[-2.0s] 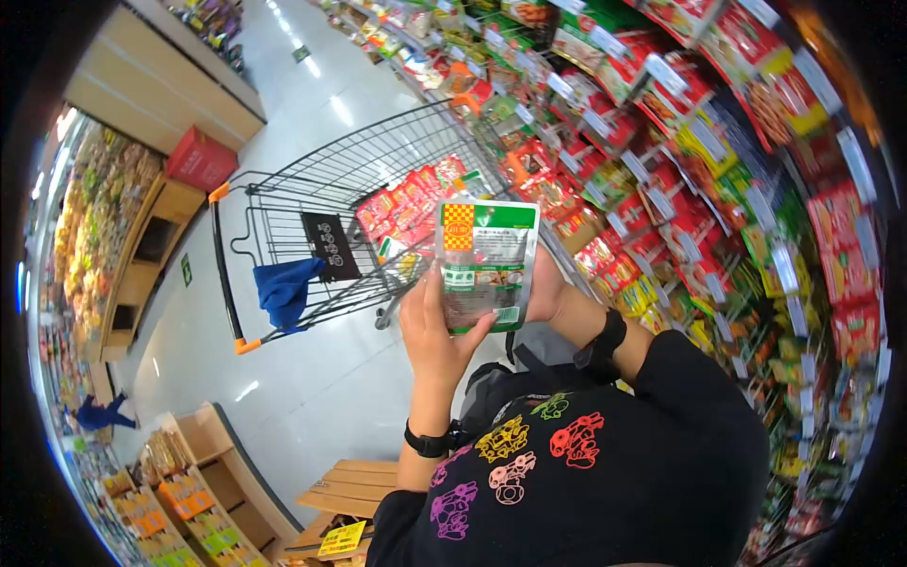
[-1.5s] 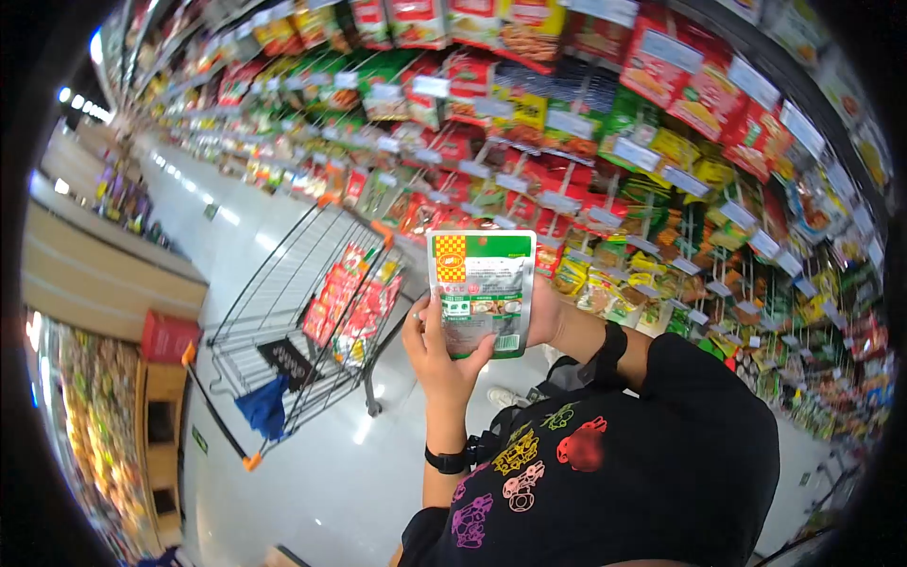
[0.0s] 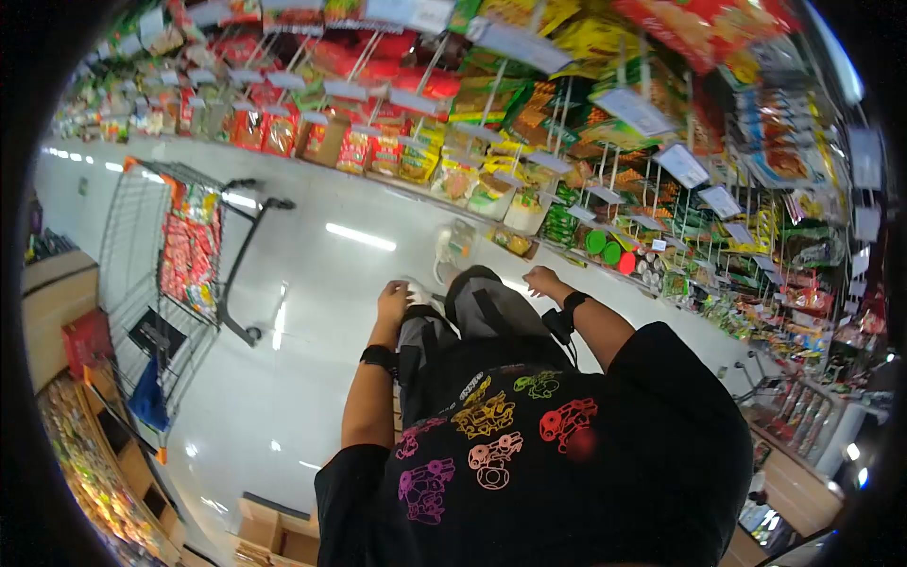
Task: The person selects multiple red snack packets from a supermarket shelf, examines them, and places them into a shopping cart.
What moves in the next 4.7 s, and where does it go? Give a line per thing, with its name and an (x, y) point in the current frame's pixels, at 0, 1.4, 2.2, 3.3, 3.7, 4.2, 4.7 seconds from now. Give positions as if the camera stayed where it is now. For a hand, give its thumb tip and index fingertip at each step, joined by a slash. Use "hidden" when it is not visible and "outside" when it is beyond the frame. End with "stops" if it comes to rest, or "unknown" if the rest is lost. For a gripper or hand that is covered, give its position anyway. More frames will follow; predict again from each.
green and silver pickle packet: (453, 249) (446, 235) (361, 278) (744, 156) (728, 89) (741, 81) (756, 85)
left hand: (404, 283)/(408, 283) (386, 315)/(398, 313) (367, 304)/(350, 290) (740, 186)/(731, 180) (774, 129)/(766, 126) (760, 110)/(750, 111) (779, 122)/(771, 120)
right hand: (521, 276)/(527, 285) (454, 236)/(455, 235) (387, 261)/(387, 259) (826, 206)/(815, 193) (805, 114)/(803, 97) (837, 152)/(858, 147) (843, 160)/(859, 153)

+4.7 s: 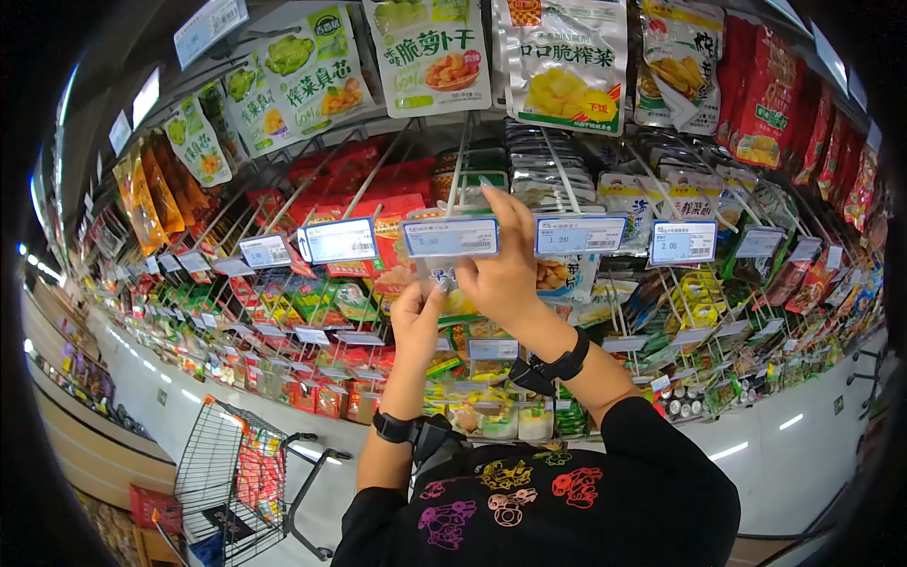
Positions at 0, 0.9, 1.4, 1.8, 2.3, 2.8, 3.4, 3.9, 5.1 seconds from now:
green and silver pickle packet: (456, 261) (456, 249) (461, 223) hidden hidden hidden hidden hidden hidden
bunch of red snack packets: hidden hidden hidden hidden (257, 474) (257, 474) (259, 474) (256, 477) (164, 483)
left hand: (440, 286)/(443, 288) (445, 279)/(449, 279) (453, 274)/(437, 249) (312, 399)/(333, 392) (227, 490)/(233, 485) (199, 471)/(203, 469) (257, 483)/(263, 487) (255, 485)/(258, 490) (140, 488)/(148, 473)
right hand: (472, 251)/(464, 229) (458, 271)/(464, 231) (464, 286)/(458, 248) (309, 403)/(298, 395) (243, 480)/(240, 477) (211, 447)/(215, 451) (249, 462)/(252, 458) (240, 470)/(245, 466) (156, 481)/(147, 474)

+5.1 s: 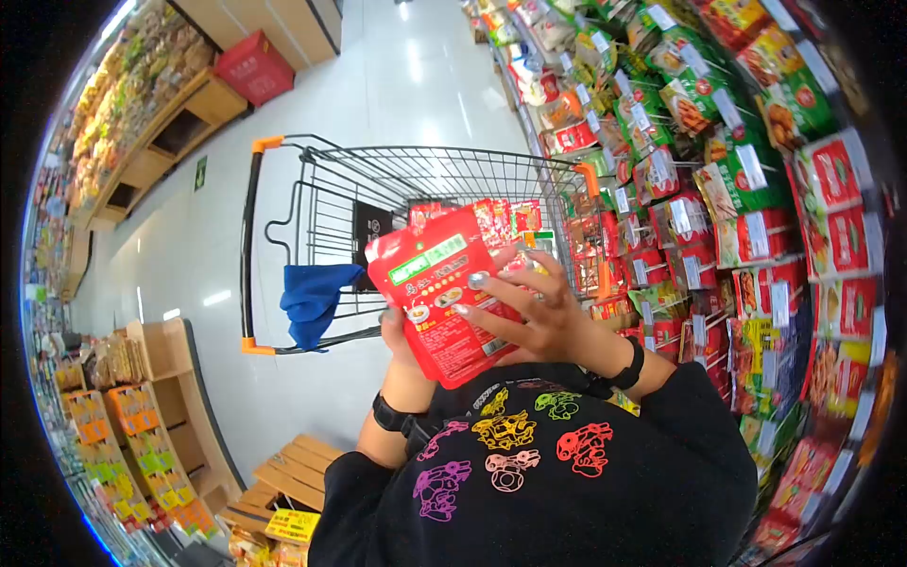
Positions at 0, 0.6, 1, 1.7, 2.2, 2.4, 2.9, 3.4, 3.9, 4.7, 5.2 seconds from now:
bunch of red snack packets: (446, 295) (432, 494) (562, 548) (723, 513) (765, 492) (775, 477) (774, 479) (777, 485) (784, 492) (804, 490) (811, 466)
left hand: (384, 304)/(434, 252) (382, 540)/(408, 508) outside (731, 540)/(739, 522) (767, 505)/(799, 490) (788, 485)/(813, 459) (788, 483)/(799, 473) (796, 487)/(795, 485) (803, 491)/(805, 489) (815, 491)/(819, 488) (821, 469)/(831, 453)
right hand: (490, 367)/(471, 317) (446, 553)/outside outside (691, 547)/(732, 537) (754, 514)/(769, 498) (769, 502)/(782, 486) (776, 493)/(783, 483) (786, 496)/(788, 489) (794, 501)/(797, 496) (810, 501)/(812, 501) (814, 477)/(815, 481)

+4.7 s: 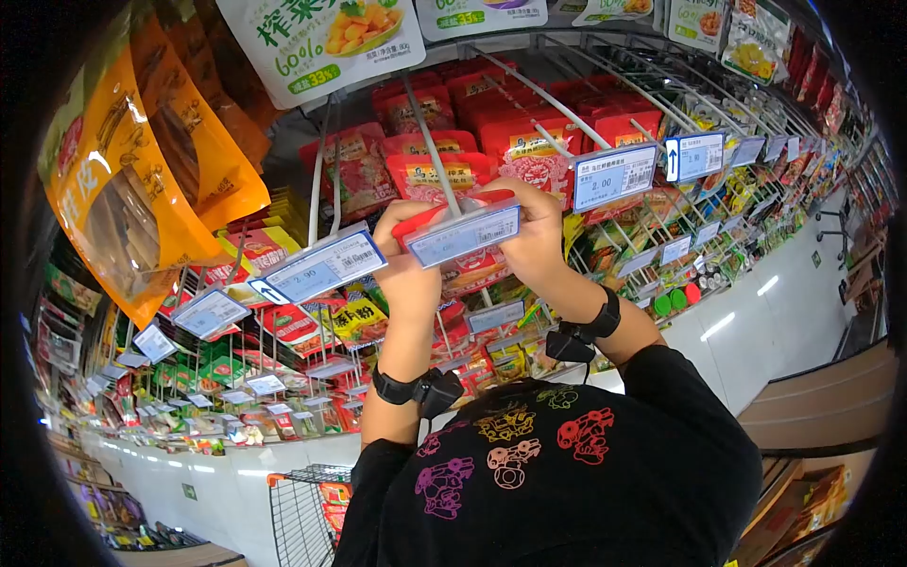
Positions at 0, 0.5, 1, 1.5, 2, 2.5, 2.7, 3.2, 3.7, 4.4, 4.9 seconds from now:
bunch of red snack packets: (461, 241) (443, 203) (433, 176) (434, 177) (434, 177) hidden hidden hidden hidden hidden hidden
green and silver pickle packet: hidden hidden hidden hidden hidden (345, 518) (345, 518) (338, 500) (366, 488) (361, 504) (357, 544)
left hand: (445, 217)/(434, 212) (422, 196)/(387, 187) (428, 198)/(406, 178) (461, 295)/(443, 269) (390, 525)/(382, 520) outside outside (338, 533)/(341, 529) (339, 513)/(346, 508) (351, 508)/(354, 506) (356, 551)/(360, 548)
right hand: (475, 212)/(475, 200) (457, 187)/(472, 164) (467, 208)/(473, 150) (519, 273)/(504, 250) (408, 508)/(403, 506) (385, 565)/(385, 563) (348, 555)/(351, 556) (334, 506)/(343, 501) (348, 479)/(363, 472) (342, 495)/(359, 492) (349, 539)/(352, 538)

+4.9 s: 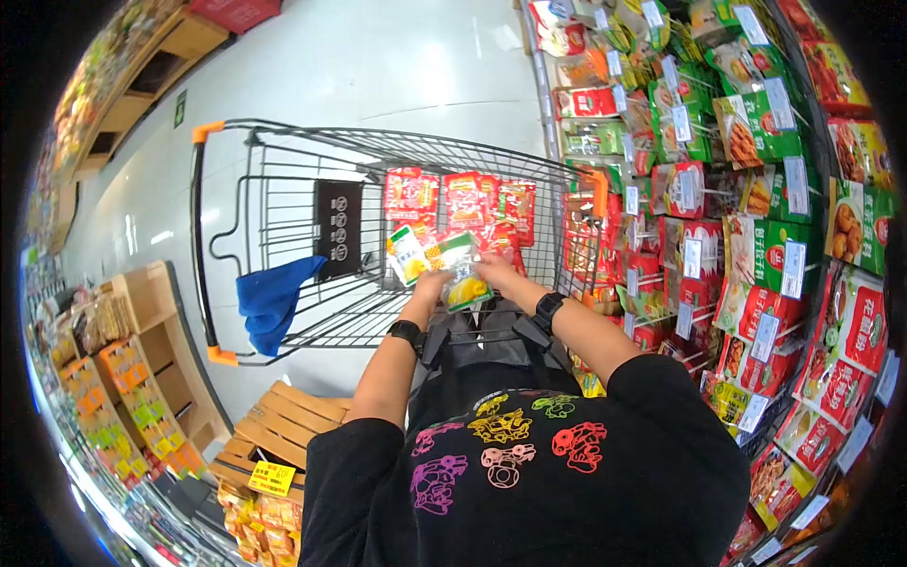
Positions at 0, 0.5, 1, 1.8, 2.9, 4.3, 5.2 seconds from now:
green and silver pickle packet: (459, 271) (420, 257) (413, 260) (408, 258) (459, 445) outside outside
green and silver pickle packet: (408, 255) (408, 255) (398, 249) (401, 258) (451, 437) outside outside
left hand: (450, 272)/(451, 271) (404, 258)/(410, 259) (400, 261)/(402, 264) (407, 274)/(407, 271) (448, 462)/(447, 455) outside outside
right hand: (473, 268)/(471, 267) (430, 253)/(430, 252) (412, 249)/(418, 245) (407, 263)/(413, 255) (484, 470)/(445, 449) outside outside

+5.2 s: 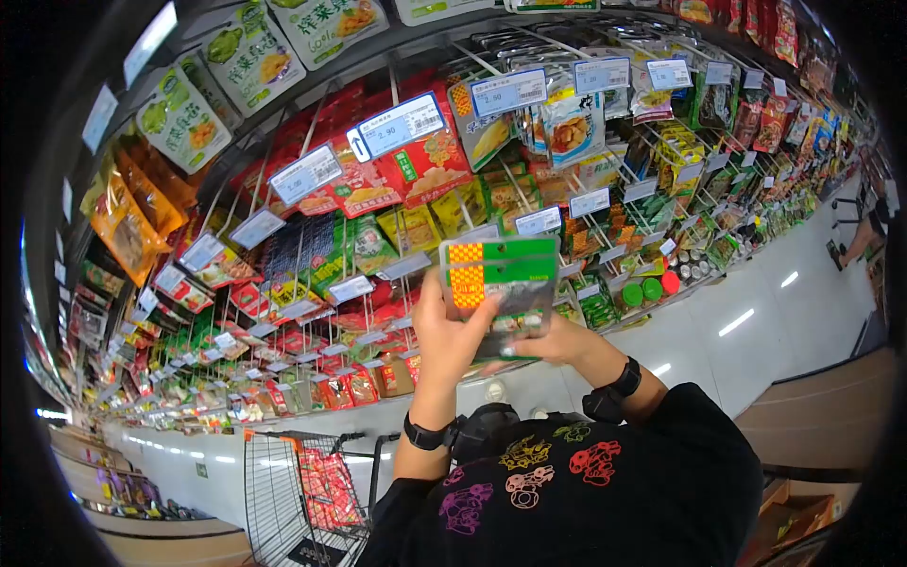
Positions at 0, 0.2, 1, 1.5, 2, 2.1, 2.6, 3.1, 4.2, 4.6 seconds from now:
green and silver pickle packet: (503, 306) (482, 236) (495, 215) (484, 202) (479, 204) (486, 194) (512, 130) (510, 119) (506, 119) (500, 128)
green and silver pickle packet: (499, 286) (486, 224) (493, 204) (483, 194) (479, 197) (485, 188) (510, 127) (507, 116) (504, 116) (496, 122)
left hand: (499, 292)/(467, 258) (505, 264)/(435, 192) (475, 185)/(492, 172) (474, 180)/(473, 171) (469, 180)/(472, 173) (473, 172)/(475, 164) (504, 125)/(493, 113) (500, 114)/(488, 96) (484, 120)/(467, 86) (505, 169)/(476, 144)
right hand: (511, 353)/(488, 306) (485, 296)/(482, 245) (507, 242)/(515, 215) (483, 226)/(493, 195) (494, 183)/(499, 181) (497, 176)/(504, 172) (522, 114)/(526, 108) (519, 102)/(523, 88) (508, 108)/(520, 80) (528, 177)/(513, 142)

